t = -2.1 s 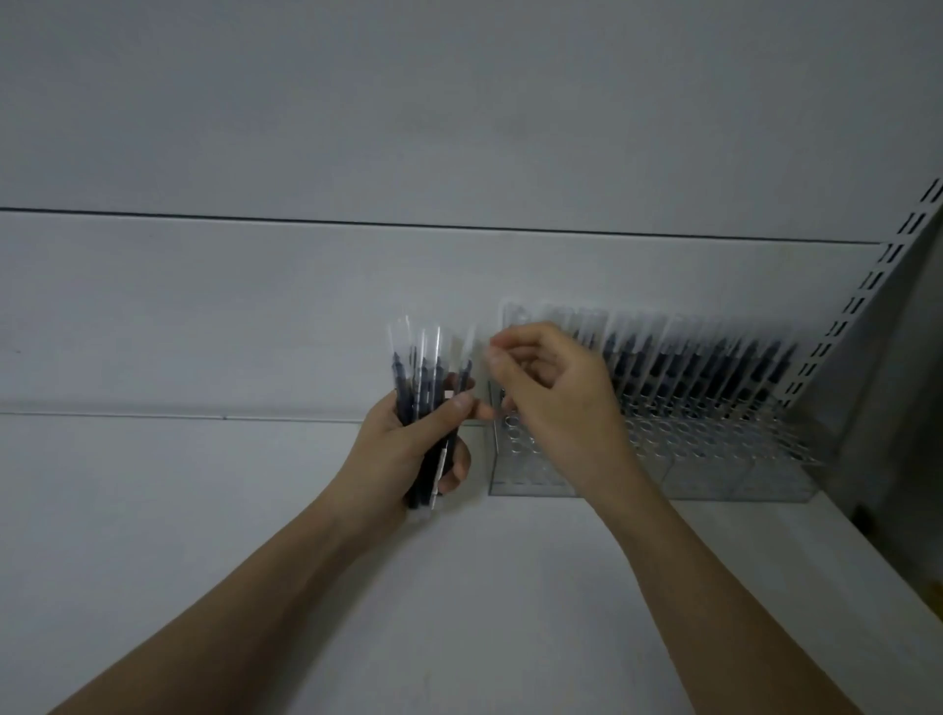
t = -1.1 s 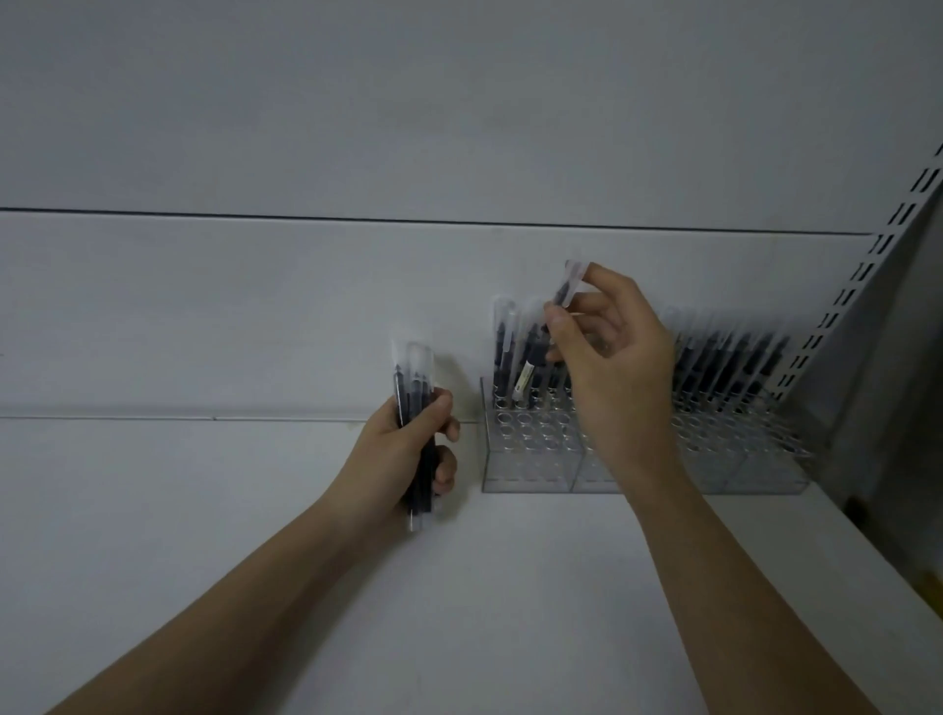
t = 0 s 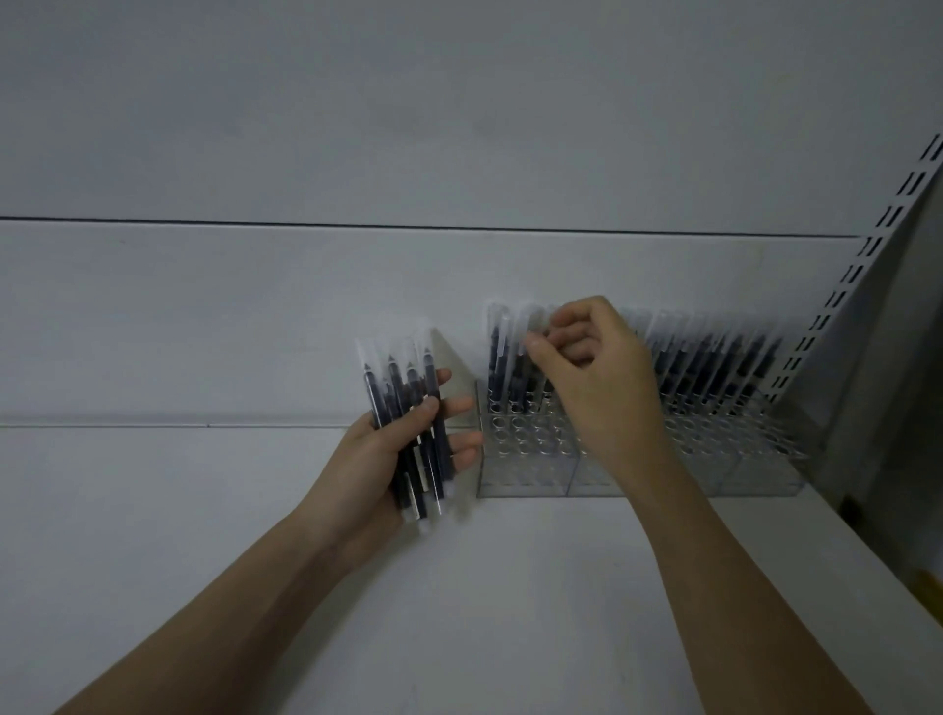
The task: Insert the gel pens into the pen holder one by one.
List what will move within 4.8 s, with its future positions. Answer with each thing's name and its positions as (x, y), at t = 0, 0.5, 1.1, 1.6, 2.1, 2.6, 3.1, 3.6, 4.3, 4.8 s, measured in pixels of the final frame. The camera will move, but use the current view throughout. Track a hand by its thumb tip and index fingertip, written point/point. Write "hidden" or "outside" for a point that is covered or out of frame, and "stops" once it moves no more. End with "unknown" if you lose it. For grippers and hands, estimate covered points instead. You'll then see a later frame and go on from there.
small bunch of black gel pens: (408, 431) (430, 434) (425, 438) (401, 441) (421, 444) (435, 423) (485, 381) (482, 400) (448, 381) (438, 377)
black gel pen with clear cap: (438, 413) (468, 411) (475, 399) (559, 334) (534, 367) hidden hidden hidden hidden hidden
black gel pen with clear cap: hidden hidden hidden hidden hidden (458, 410) (518, 368) (530, 341) (633, 292) (584, 331)
left hand: (437, 399)/(456, 373) (473, 423)/(493, 399) (470, 424)/(487, 401) (430, 388)/(453, 381) (446, 405)/(466, 391) (462, 392)/(484, 353) (518, 369)/(546, 390) (509, 377)/(539, 393) (470, 354)/(506, 354) (458, 347)/(484, 335)
right hand: (529, 332)/(550, 325) (475, 362)/(484, 328) (484, 355)/(492, 310) (582, 301)/(609, 251) (539, 346)/(538, 300) (556, 312)/(556, 294) (524, 321)/(526, 291) (547, 314)/(554, 293) (644, 269)/(701, 216) (596, 303)/(629, 240)

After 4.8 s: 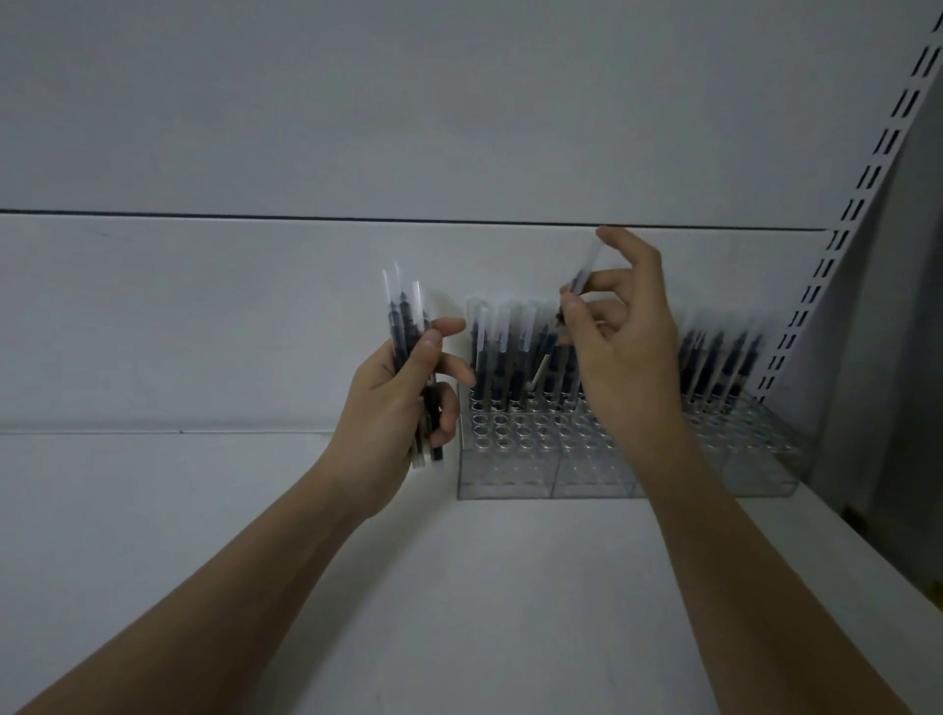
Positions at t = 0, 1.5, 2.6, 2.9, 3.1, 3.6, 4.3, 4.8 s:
small bunch of black gel pens: (414, 366) (460, 387) (441, 370) (445, 373) (449, 381) (466, 387) hidden hidden
black gel pen with clear cap: hidden (509, 360) (562, 367) (558, 369) hidden hidden hidden hidden
black gel pen with clear cap: hidden (467, 377) (449, 363) (453, 367) (459, 371) (488, 373) (559, 308) (593, 340)
black gel pen with clear cap: hidden (449, 391) (431, 376) (433, 380) (441, 384) (462, 391) (442, 373) (444, 377)
left hand: (434, 334)/(462, 325) (494, 370)/(522, 377) (459, 348)/(490, 343) (458, 347)/(487, 344) (462, 355)/(495, 358) (488, 367)/(517, 378) (466, 349)/(498, 337) (446, 349)/(481, 355)
right hand: (571, 290)/(600, 226) (534, 282)/(553, 266) (568, 312)/(564, 297) (567, 308)/(563, 300) (557, 275)/(556, 268) (501, 313)/(508, 277) (609, 259)/(630, 228) (612, 278)/(616, 253)

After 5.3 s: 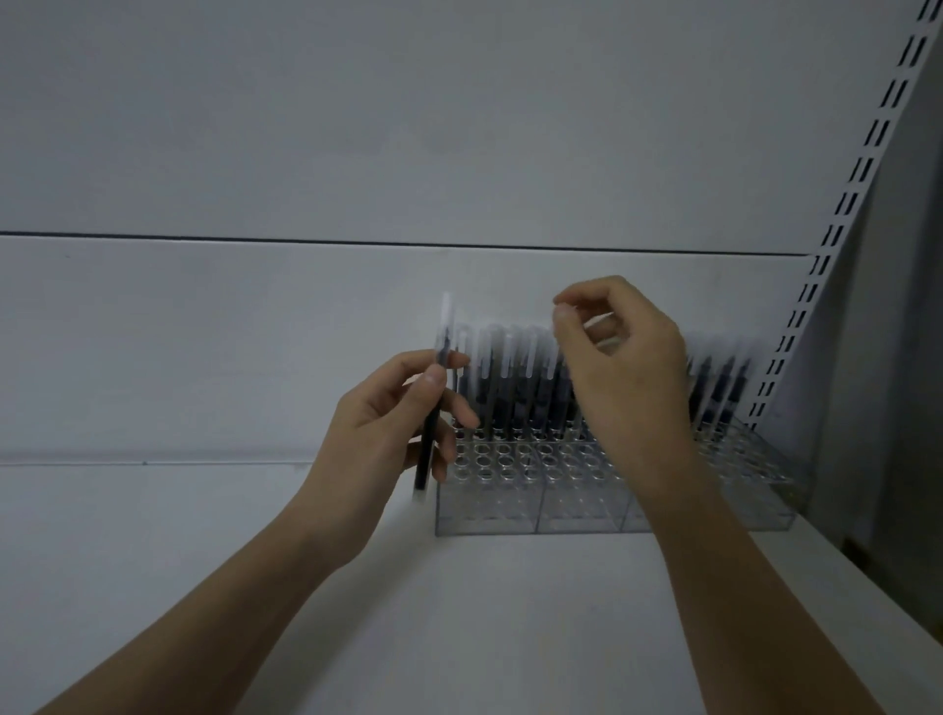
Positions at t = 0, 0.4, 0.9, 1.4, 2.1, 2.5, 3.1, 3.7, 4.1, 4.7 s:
black gel pen with clear cap: (435, 395) (448, 402) (611, 342) (590, 364) (573, 390) hidden hidden hidden hidden hidden
left hand: (439, 374)/(474, 369) (451, 383)/(485, 367) (510, 490)/(524, 458) (497, 492)/(519, 462) (495, 488)/(518, 464) (495, 435)/(503, 435) outside unknown
right hand: (561, 306)/(554, 301) (459, 340)/(474, 294) (636, 279)/(652, 241) (609, 303)/(616, 277) (580, 348)/(582, 343) (571, 294)/(559, 299) (10, 581)/(116, 510) outside outside outside

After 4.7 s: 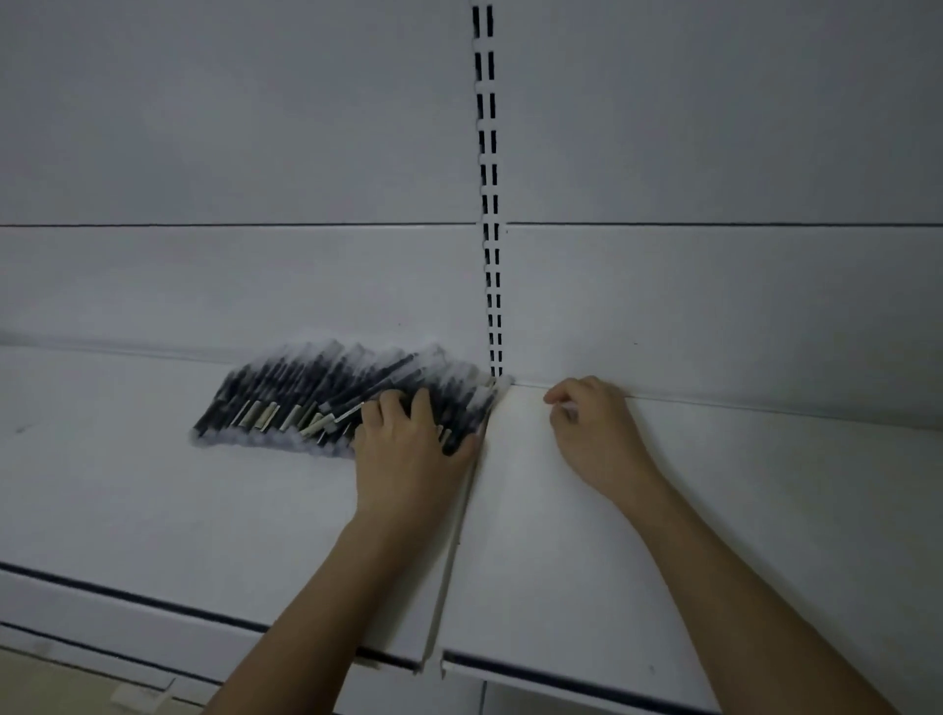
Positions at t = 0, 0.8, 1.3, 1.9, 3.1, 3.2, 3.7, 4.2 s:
large bunch of black gel pens: (449, 413) (502, 408) (528, 378) (548, 399) outside outside outside outside
left hand: (473, 425)/(422, 387) (493, 426)/(480, 406) (537, 414)/(536, 358) (563, 428)/(541, 397) unknown
right hand: (562, 411)/(547, 407) (557, 402)/(550, 403) (481, 375)/(533, 295) (525, 387)/(591, 317) unknown

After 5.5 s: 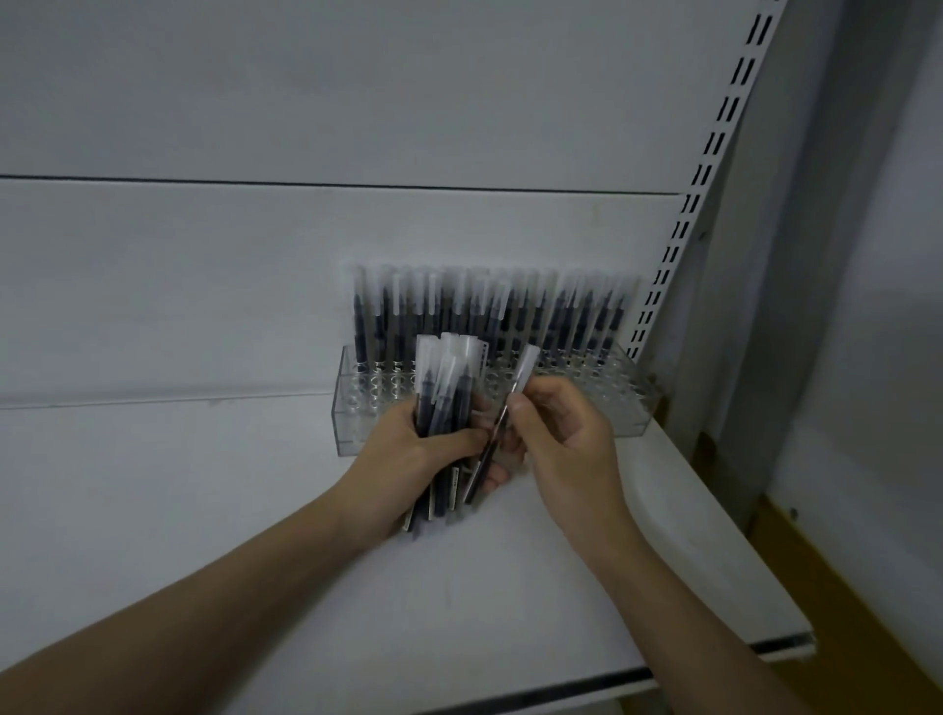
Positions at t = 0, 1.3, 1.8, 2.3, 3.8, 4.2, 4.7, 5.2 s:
large bunch of black gel pens: (442, 427) (393, 389) (429, 418) (434, 424) (429, 422) (431, 421) (434, 422) (442, 433)
black gel pen with clear cap: (500, 426) (518, 300) hidden hidden hidden hidden hidden hidden
black gel pen with clear cap: hidden hidden hidden hidden (542, 298) (530, 313) hidden hidden
left hand: (483, 435)/(493, 423) (432, 376)/(433, 370) (473, 419)/(478, 406) (488, 430)/(484, 421) (473, 417)/(471, 403) (475, 417)/(474, 404) (477, 418)/(478, 404) (489, 430)/(502, 421)
right hand: (512, 401)/(509, 404) (528, 272)/(536, 260) (523, 375)/(515, 365) (530, 406)/(517, 404) (544, 266)/(566, 278) (519, 285)/(543, 299) (528, 333)/(532, 338) (481, 395)/(484, 392)

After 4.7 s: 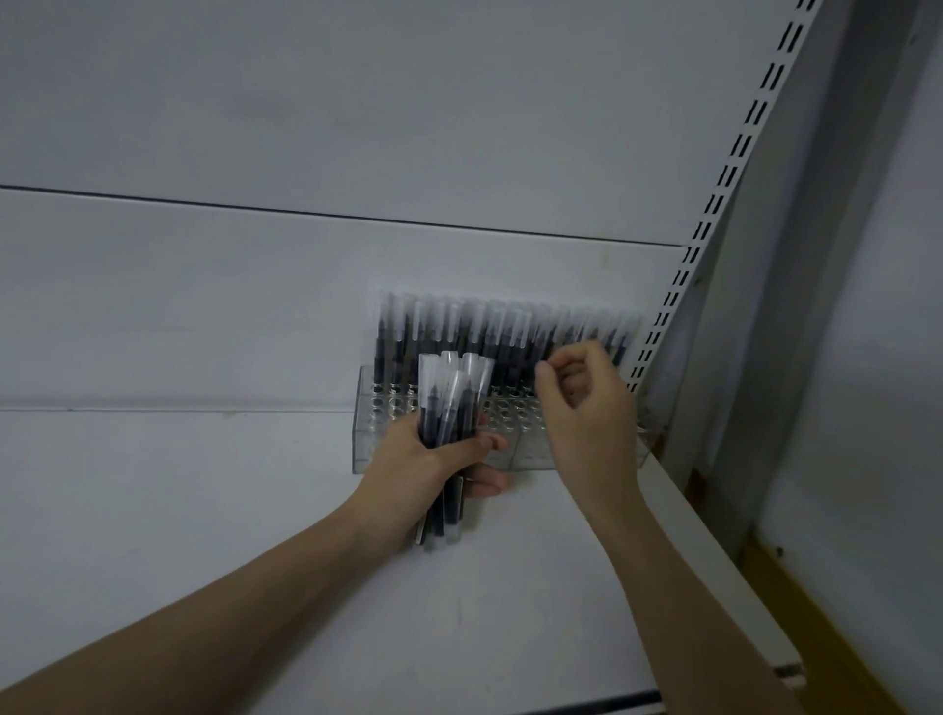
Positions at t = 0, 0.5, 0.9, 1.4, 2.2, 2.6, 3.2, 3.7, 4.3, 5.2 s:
large bunch of black gel pens: (449, 445) (457, 455) (453, 457) (456, 459) (458, 449) (457, 450) (447, 452) (460, 470) stops
black gel pen with clear cap: hidden (494, 442) (528, 430) (532, 425) (573, 333) (564, 358) hidden hidden hidden hidden
black gel pen with clear cap: hidden hidden hidden hidden hidden hidden (480, 444) (500, 455) (527, 438) (579, 338)
left hand: (491, 443)/(492, 430) (502, 455)/(513, 447) (497, 457)/(497, 447) (500, 457)/(491, 447) (490, 439)/(480, 427) (491, 439)/(481, 431) (489, 441)/(497, 446) (506, 460)/(516, 459) (505, 471)/(500, 453) (503, 458)/(493, 442)
right hand: (542, 365)/(545, 370) (497, 421)/(500, 419) (550, 400)/(560, 370) (551, 396)/(570, 363) (586, 310)/(598, 275) (557, 350)/(570, 318) (522, 427)/(513, 426) (521, 424)/(517, 426) (553, 409)/(554, 391) (586, 317)/(596, 297)

